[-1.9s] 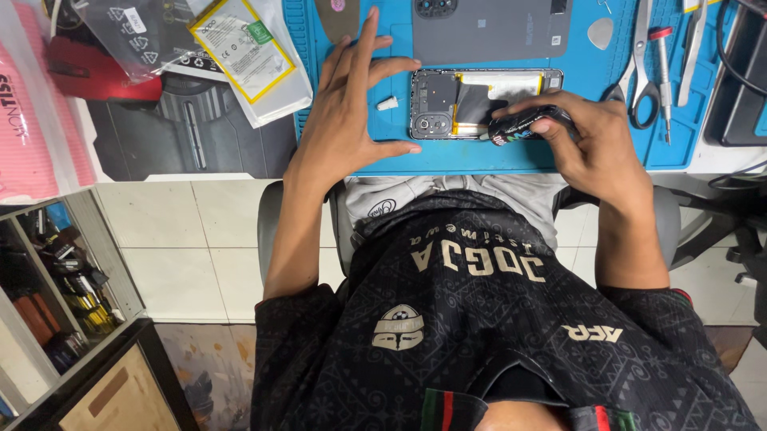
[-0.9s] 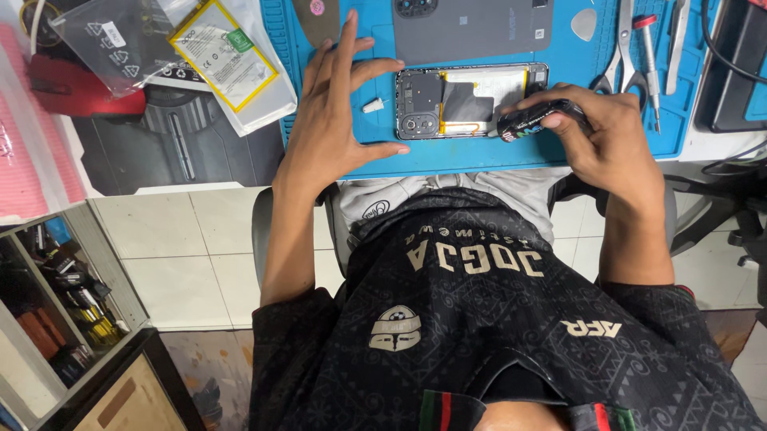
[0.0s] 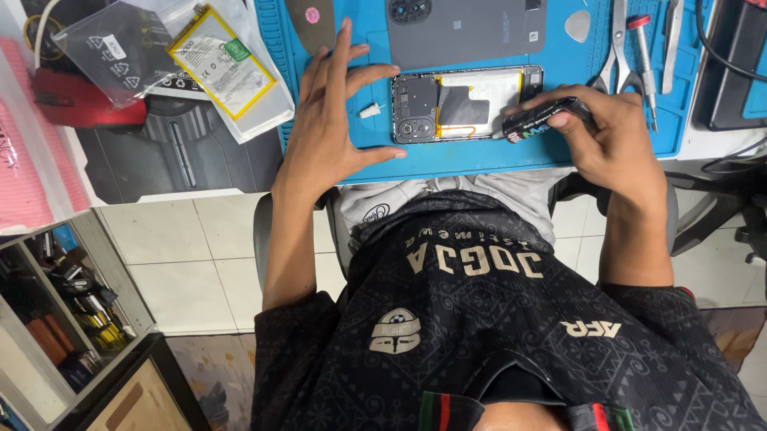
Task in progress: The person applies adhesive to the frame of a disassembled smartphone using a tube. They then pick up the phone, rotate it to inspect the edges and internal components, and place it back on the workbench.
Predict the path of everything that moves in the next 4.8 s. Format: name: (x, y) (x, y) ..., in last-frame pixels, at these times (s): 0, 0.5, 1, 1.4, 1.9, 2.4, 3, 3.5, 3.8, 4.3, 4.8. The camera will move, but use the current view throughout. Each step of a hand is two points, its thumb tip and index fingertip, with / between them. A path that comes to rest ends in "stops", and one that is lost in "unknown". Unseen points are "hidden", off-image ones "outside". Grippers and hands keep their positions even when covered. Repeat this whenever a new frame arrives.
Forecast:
black adhesive tube: (545, 117) (550, 118) (556, 117) (559, 117) (565, 117) (572, 119) (580, 118) (587, 118) (589, 115) (570, 100) (553, 90)
right hand: (549, 110)/(535, 103) (553, 110)/(540, 102) (560, 111)/(549, 103) (563, 111)/(551, 104) (567, 109)/(556, 103) (577, 109)/(566, 104) (582, 110)/(572, 104) (594, 108)/(583, 103) (596, 105)/(585, 97) (584, 98)/(570, 84) (564, 89)/(551, 67)

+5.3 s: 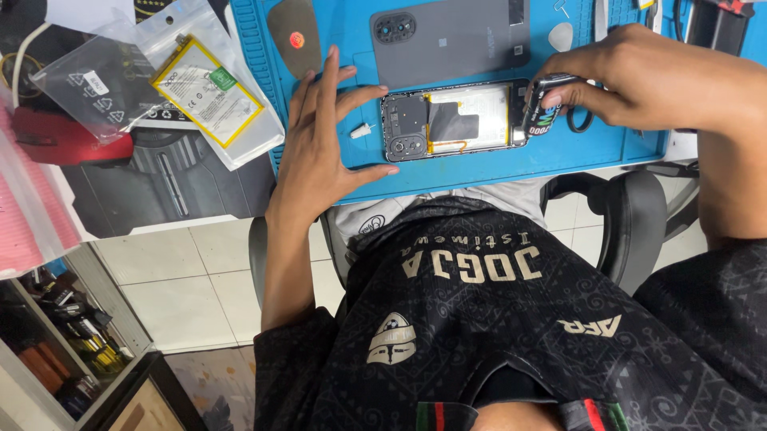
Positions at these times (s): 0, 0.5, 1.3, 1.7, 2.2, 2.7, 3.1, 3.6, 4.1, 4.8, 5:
black adhesive tube: (544, 103) (544, 102) (545, 85) (546, 77) (550, 66) (593, 35) outside (643, 63) (664, 67) (675, 74) (696, 79)
left hand: (400, 175)/(334, 54) (400, 176)/(333, 56) (400, 176)/(333, 57) (398, 173)/(333, 57) (399, 175)/(334, 58) (400, 176)/(334, 59) (373, 141)/(360, 119) (525, 117)/(531, 88) (597, 136)/(615, 108) (603, 135)/(631, 104) (590, 129)/(626, 102)
right hand: (551, 104)/(539, 86) (553, 103)/(541, 82) (564, 79)/(548, 60) (565, 70)/(550, 48) (559, 63)/(555, 44) (612, 28)/(593, 22) outside/(718, 10) (674, 81)/(626, 47) (696, 96)/(652, 49) (703, 102)/(665, 52) (708, 111)/(685, 55)

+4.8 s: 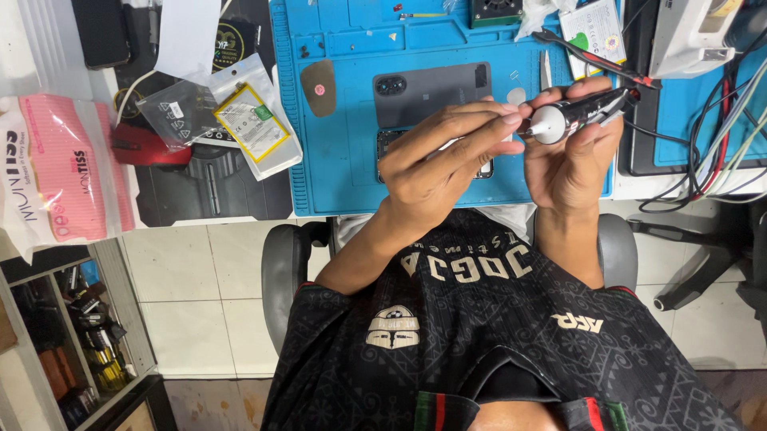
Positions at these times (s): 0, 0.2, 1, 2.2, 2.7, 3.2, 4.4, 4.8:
black adhesive tube: (580, 113) (589, 114) (572, 121) (485, 38) hidden hidden outside outside
small white tube cap: hidden hidden (493, 123) (434, 50) hidden hidden (338, 9) (338, 9)
smartphone with exposed internals: (434, 152) (434, 152) (434, 152) (434, 152) (439, 149) (439, 153) (413, 76) (438, 69)
left hand: (517, 143)/(517, 111) (510, 140)/(517, 112) (502, 150)/(494, 84) (435, 57)/(426, 43) unknown
right hand: (598, 131)/(575, 99) (596, 134)/(586, 100) (553, 145)/(570, 105) (471, 49)/(485, 26) (457, 183)/(459, 101) (462, 186)/(465, 113) (505, 25)/outside (525, 15)/outside

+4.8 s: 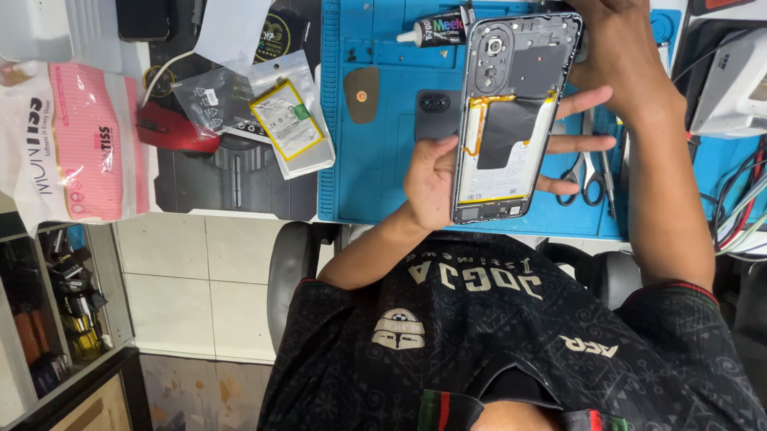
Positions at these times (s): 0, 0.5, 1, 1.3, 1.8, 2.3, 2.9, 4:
smartphone with exposed internals: (511, 120) (509, 99) (519, 78) (523, 82) (533, 100) (541, 98) (540, 109) (539, 110)
left hand: (448, 125)/(559, 81) (488, 137)/(528, 70) (505, 145)/(500, 48) (517, 157)/(502, 52) (535, 168)/(501, 72) (550, 163)/(508, 69) stops
right hand: (574, 58)/(567, 0) (596, 109)/(591, 39) (541, 138)/(573, 63) (535, 131)/(564, 102) (541, 137)/(565, 122) (564, 126)/(580, 128) (559, 131)/(582, 127) (548, 138)/(573, 130)

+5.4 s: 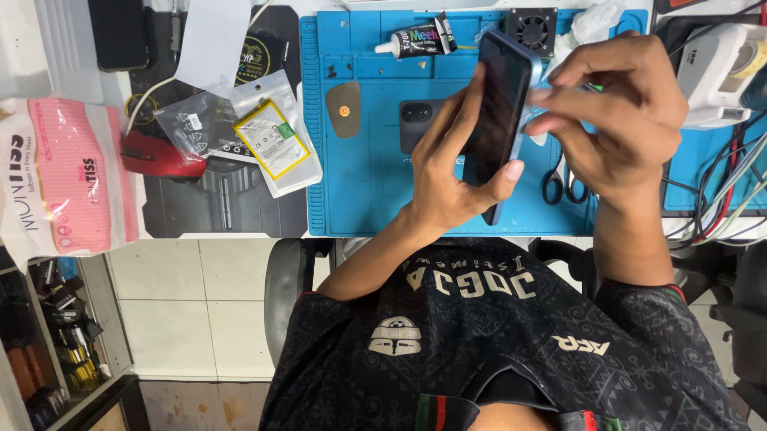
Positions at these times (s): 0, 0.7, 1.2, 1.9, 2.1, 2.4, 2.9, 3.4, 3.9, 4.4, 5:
smartphone with exposed internals: (500, 122) (494, 118) (505, 122) (508, 126) (508, 127) (492, 128) (513, 158) (497, 137) (494, 130) (508, 124) (520, 116)
left hand: (521, 161)/(474, 77) (516, 150)/(465, 70) (526, 169)/(478, 66) (522, 166)/(490, 65) (517, 167)/(492, 67) (479, 167)/(513, 86) (438, 169)/(566, 143) (477, 172)/(523, 108) (507, 160)/(495, 82) (534, 166)/(489, 76) (550, 164)/(481, 77)
right hand: (515, 127)/(540, 98) (525, 102)/(543, 111) (549, 110)/(556, 130) (562, 129)/(568, 147) (568, 139)/(573, 152) (604, 148)/(622, 144) (659, 134)/(702, 128) (731, 94)/(728, 81) (687, 88)/(671, 73) (633, 36)/(645, 48) (638, 44)/(661, 38)

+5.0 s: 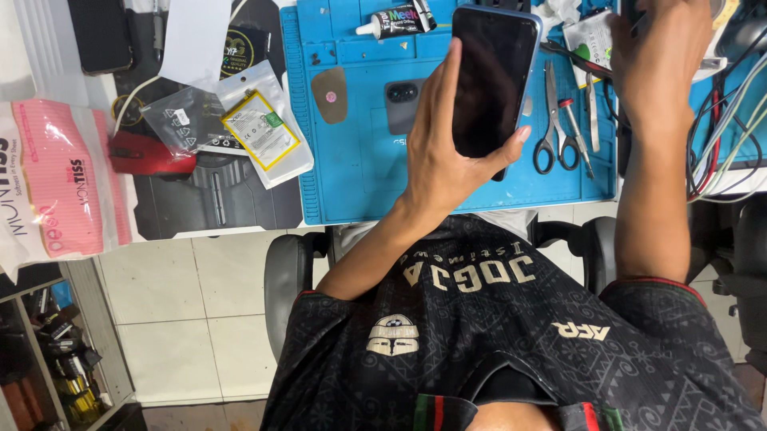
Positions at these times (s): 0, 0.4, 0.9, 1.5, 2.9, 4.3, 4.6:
smartphone with exposed internals: (491, 86) (499, 75) (510, 83) (534, 87) (467, 88) (486, 117) (479, 116)
left hand: (526, 134)/(448, 49) (534, 125)/(442, 36) (548, 146)/(451, 44) (503, 123)/(464, 32) (485, 132)/(471, 48) (420, 112)/(474, 68) (421, 109)/(465, 48)
right hand: (607, 11)/(628, 3) (561, 125)/(529, 54) (546, 111)/(509, 66) (588, 95)/(503, 72) (570, 160)/(578, 44) (549, 166)/(575, 51) (533, 164)/(559, 53)

